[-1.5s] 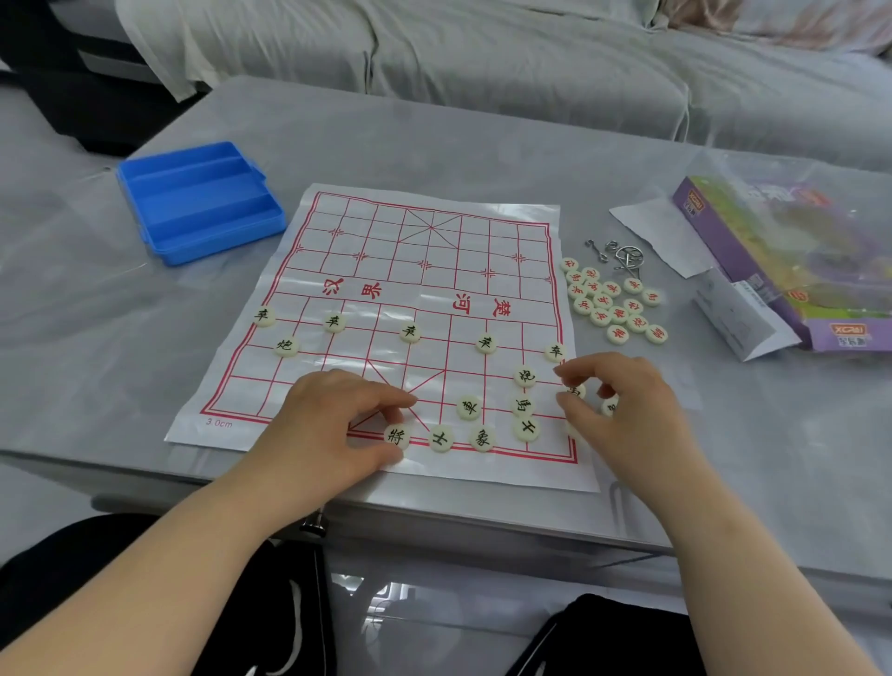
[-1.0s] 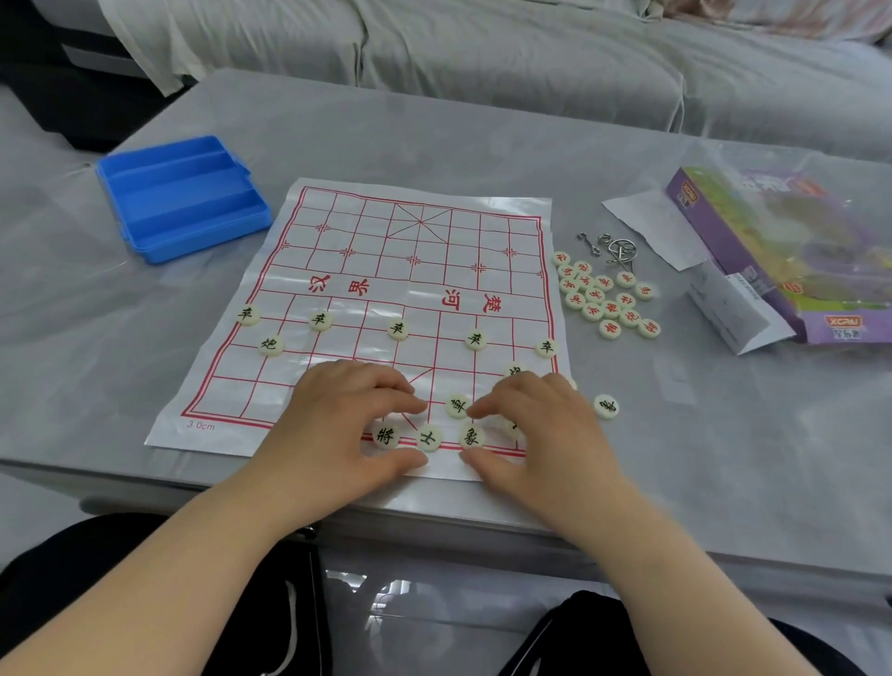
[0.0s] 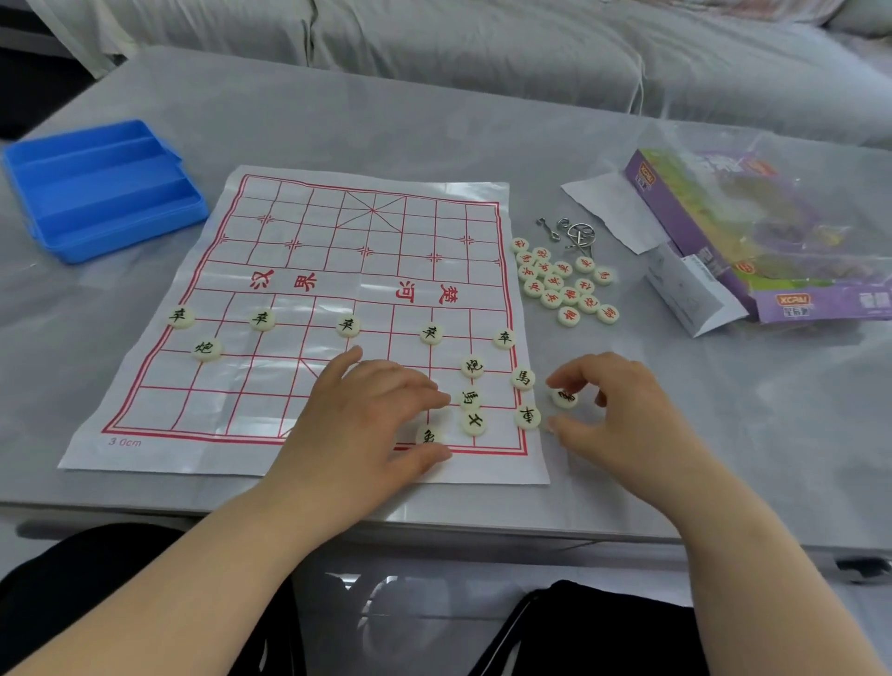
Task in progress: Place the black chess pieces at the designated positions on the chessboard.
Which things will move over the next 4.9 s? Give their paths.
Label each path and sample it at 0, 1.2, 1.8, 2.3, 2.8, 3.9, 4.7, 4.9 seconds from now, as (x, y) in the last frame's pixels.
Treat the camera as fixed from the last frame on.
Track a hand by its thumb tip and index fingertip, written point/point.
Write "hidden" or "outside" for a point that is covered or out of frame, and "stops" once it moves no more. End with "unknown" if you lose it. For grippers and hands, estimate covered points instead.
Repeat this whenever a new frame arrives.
black chariot chess piece: hidden (414, 403) (412, 402) (384, 375) (225, 408) (178, 407) (120, 424) (120, 424)
black advisor chess piece: (474, 421) (474, 421) (477, 420) (487, 419) (330, 394) (286, 427) stops
black chariot chess piece: (527, 415) (520, 444) stops
left hand: (454, 449)/(450, 398) (454, 421)/(440, 365) (422, 389)/(435, 352) (384, 363)/(410, 315) (242, 404)/(251, 349) (184, 412)/(190, 384) (138, 424)/(141, 349) (221, 419)/(208, 379)
right hand: (536, 411)/(538, 382) (494, 454)/(493, 399) (454, 420)/(461, 391) (463, 408)/(454, 383) (316, 394)/(286, 366) (272, 420)/(256, 391) (256, 426)/(244, 385) (331, 385)/(320, 349)

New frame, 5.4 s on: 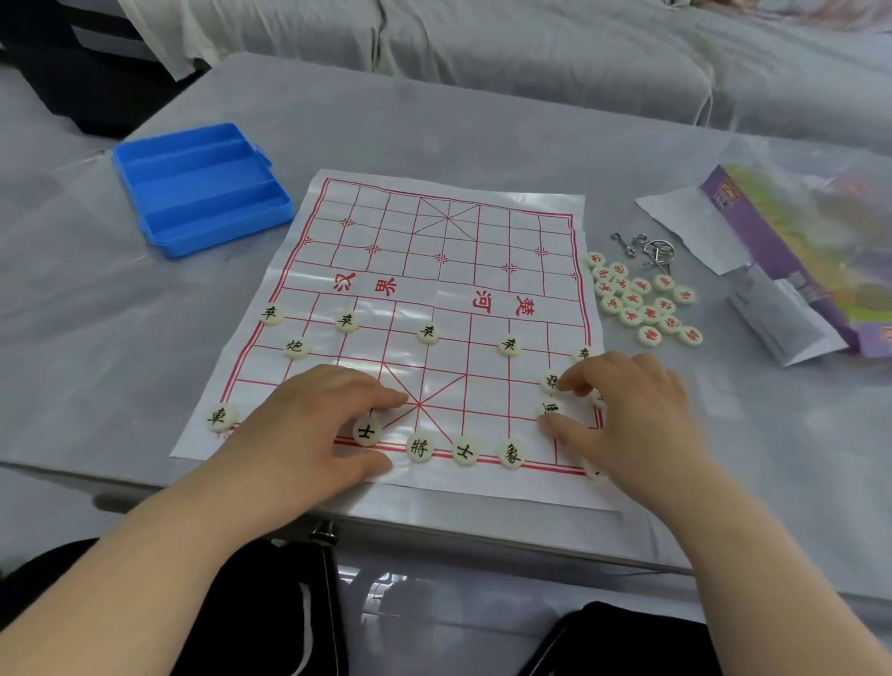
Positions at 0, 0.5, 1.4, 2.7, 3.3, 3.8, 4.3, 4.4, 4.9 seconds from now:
black horse chess piece: (549, 408) (553, 400) (258, 428) stops
black elephant chess piece: (649, 418) (649, 418) (649, 418) (649, 418) (652, 405) (413, 411) (310, 427) stops
black cannon chess piece: (551, 382) (551, 382) (551, 382) (538, 379) (504, 365) (250, 357) (260, 374) (275, 375) (495, 366)
left hand: (400, 447)/(423, 378) (380, 441)/(396, 392) (230, 412)/(250, 352) (562, 385)/(556, 341) (514, 373)/(525, 351) (258, 361)/(264, 311) (274, 381)/(276, 323) (294, 383)/(278, 311) (442, 400)/(453, 325)
right hand: (533, 404)/(547, 374) (537, 398)/(531, 368) (245, 417)/(235, 371) (638, 416)/(649, 381) (632, 402)/(643, 394) (370, 413)/(396, 384) (263, 432)/(303, 390) (283, 406)/(308, 367) (487, 359)/(486, 349)

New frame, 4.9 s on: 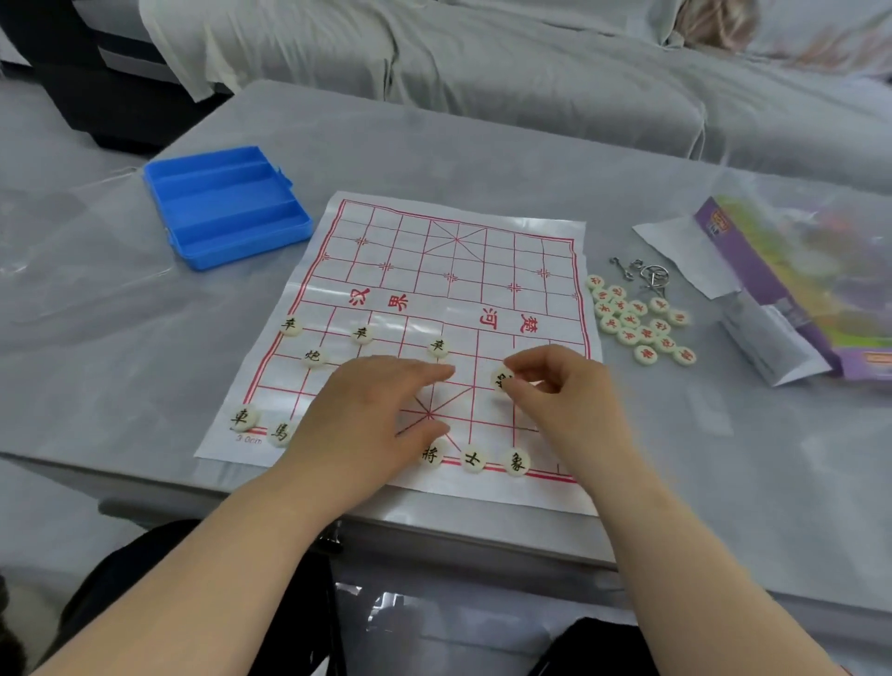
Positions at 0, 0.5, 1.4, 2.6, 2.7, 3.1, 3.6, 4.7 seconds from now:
black cannon chess piece: (503, 378) (554, 399) stops
black horse chess piece: hidden hidden (611, 411) (564, 467) stops
left hand: (453, 409)/(465, 339) (468, 424)/(478, 376) (435, 424)/(451, 378) (357, 461)/(367, 393) (315, 455)/(337, 405) (287, 458)/(303, 397) (261, 442)/(277, 383) (298, 423)/(312, 385)
right hand: (495, 371)/(495, 362) (548, 392)/(547, 360) (590, 402)/(599, 388) (553, 461)/(545, 416) (538, 456)/(533, 412) (363, 434)/(368, 388) (342, 439)/(347, 382) (571, 397)/(569, 367)

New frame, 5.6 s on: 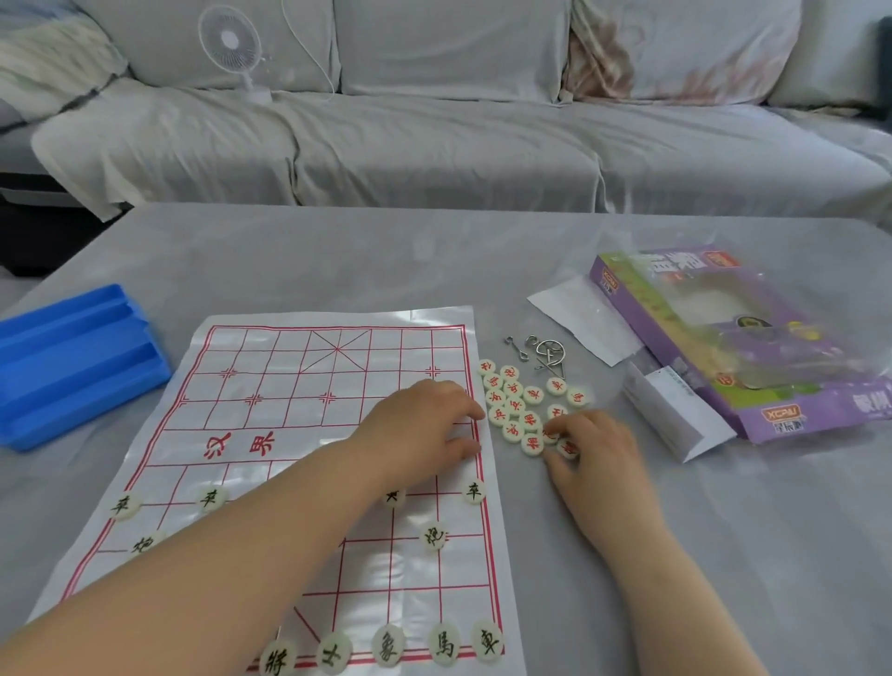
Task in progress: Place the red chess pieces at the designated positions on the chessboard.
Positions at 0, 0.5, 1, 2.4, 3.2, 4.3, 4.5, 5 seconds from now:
left hand: (483, 431)/(492, 399) (517, 430)/(526, 405) (495, 408)/(506, 380) (470, 405)/(485, 389) (494, 403)/(500, 371) (452, 377)/(470, 360) (420, 396)/(435, 382) (399, 405)/(413, 388)
right hand: (544, 437)/(538, 414) (534, 427)/(524, 403) (540, 423)/(529, 401) (499, 428)/(493, 412) (533, 399)/(531, 366) (513, 412)/(520, 396) (514, 414)/(522, 404) (427, 439)/(421, 423)

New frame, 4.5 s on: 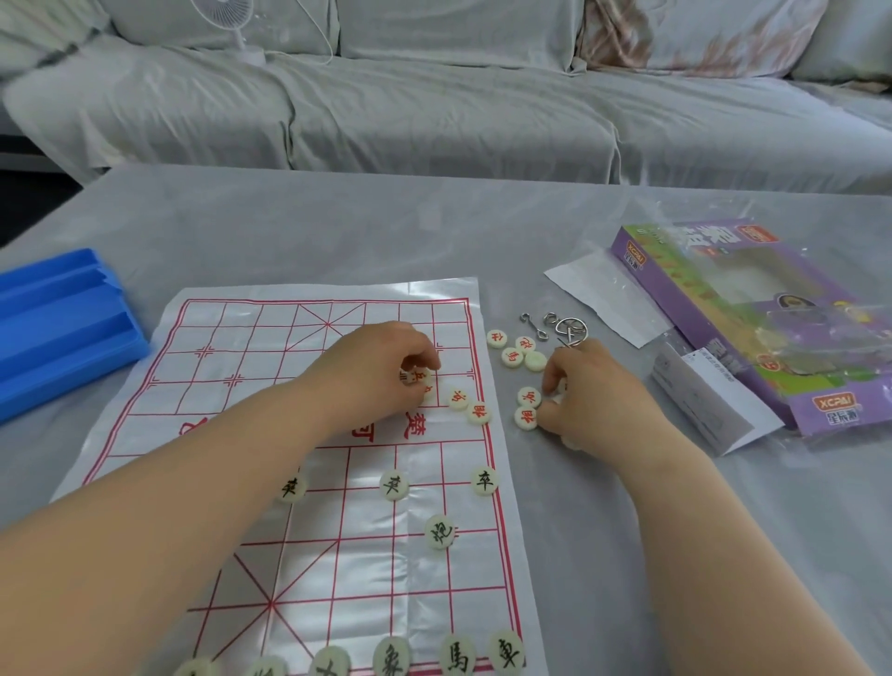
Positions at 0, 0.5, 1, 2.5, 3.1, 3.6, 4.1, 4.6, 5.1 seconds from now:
left hand: (430, 377)/(446, 362) (407, 387)/(421, 368) (414, 383)/(421, 366) (412, 400)/(426, 382) (563, 434)/(570, 414) (433, 393)/(448, 365) (382, 408)/(393, 384) (338, 384)/(339, 335) (337, 383)/(338, 332)
right hand: (534, 399)/(543, 388) (438, 426)/(432, 408) (531, 423)/(525, 385) (450, 403)/(437, 379) (585, 459)/(579, 441) (498, 411)/(482, 392) (433, 410)/(423, 383) (584, 370)/(572, 358) (470, 371)/(474, 348)

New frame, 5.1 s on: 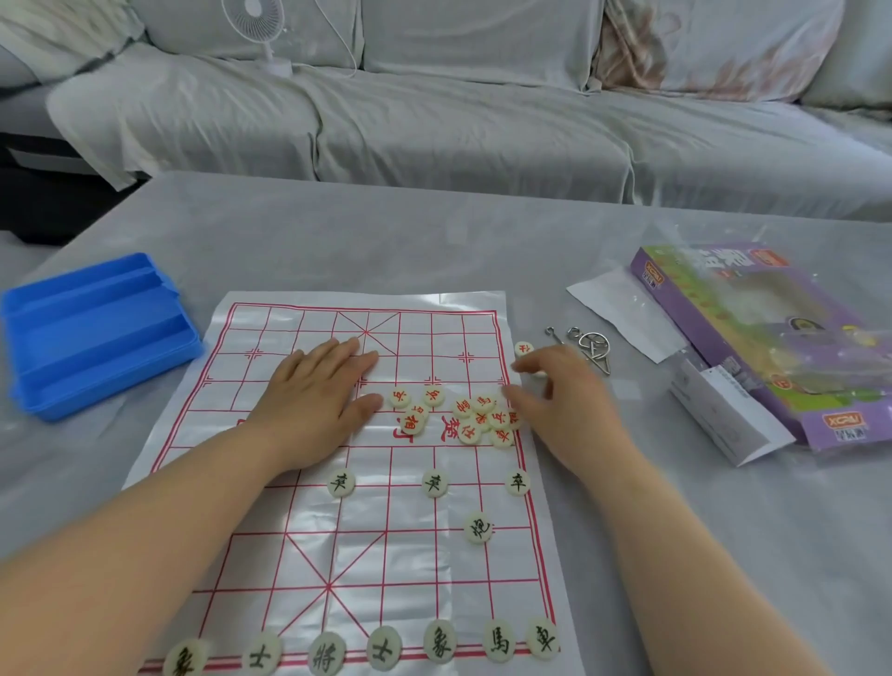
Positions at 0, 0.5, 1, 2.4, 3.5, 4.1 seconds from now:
left hand: (376, 386)/(375, 339) (377, 387)/(378, 339) (522, 363)/(532, 333) (382, 412)/(391, 391) (339, 351)/(336, 310) (337, 349)/(335, 308)
right hand: (502, 379)/(505, 358) (550, 354)/(542, 351) (543, 358)/(532, 333) (422, 412)/(415, 393) (435, 378)/(430, 361) (412, 387)/(400, 361)

